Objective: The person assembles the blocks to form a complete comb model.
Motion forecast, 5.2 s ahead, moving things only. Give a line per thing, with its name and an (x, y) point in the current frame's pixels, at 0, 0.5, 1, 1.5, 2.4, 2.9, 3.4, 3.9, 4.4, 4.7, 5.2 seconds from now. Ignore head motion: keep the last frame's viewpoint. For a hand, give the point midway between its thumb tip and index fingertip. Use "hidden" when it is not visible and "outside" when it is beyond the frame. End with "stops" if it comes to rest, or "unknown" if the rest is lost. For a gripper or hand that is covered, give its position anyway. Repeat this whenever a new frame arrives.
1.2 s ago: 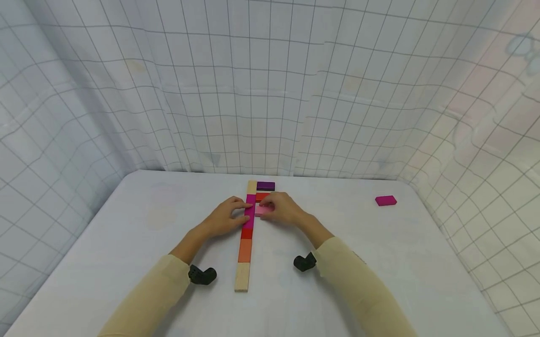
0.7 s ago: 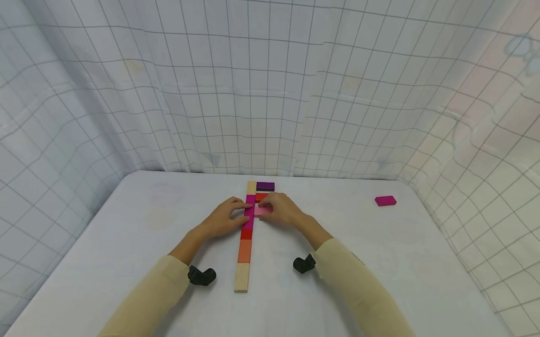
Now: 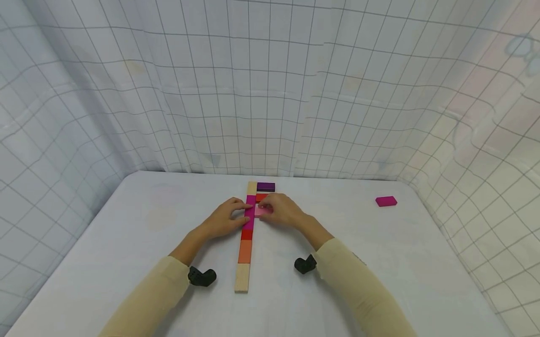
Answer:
magenta block: (386, 201) (386, 201) (386, 201) (386, 201) (386, 200) (385, 202) (386, 203) (378, 200) (361, 200) (346, 205) (328, 208)
left hand: (242, 212) (240, 218) (240, 229) stops
right hand: (251, 212) (265, 204) (295, 196) (331, 191) (369, 197) (373, 203) (372, 204) (364, 201) (348, 202) (333, 206) (316, 210)

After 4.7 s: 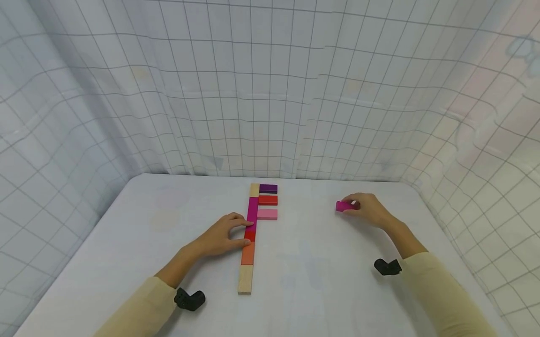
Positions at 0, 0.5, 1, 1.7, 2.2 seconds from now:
magenta block: (348, 206) (330, 209) (309, 214) (285, 225) (272, 230)
right hand: (335, 207) (318, 211) (299, 217) (274, 227) (262, 231)

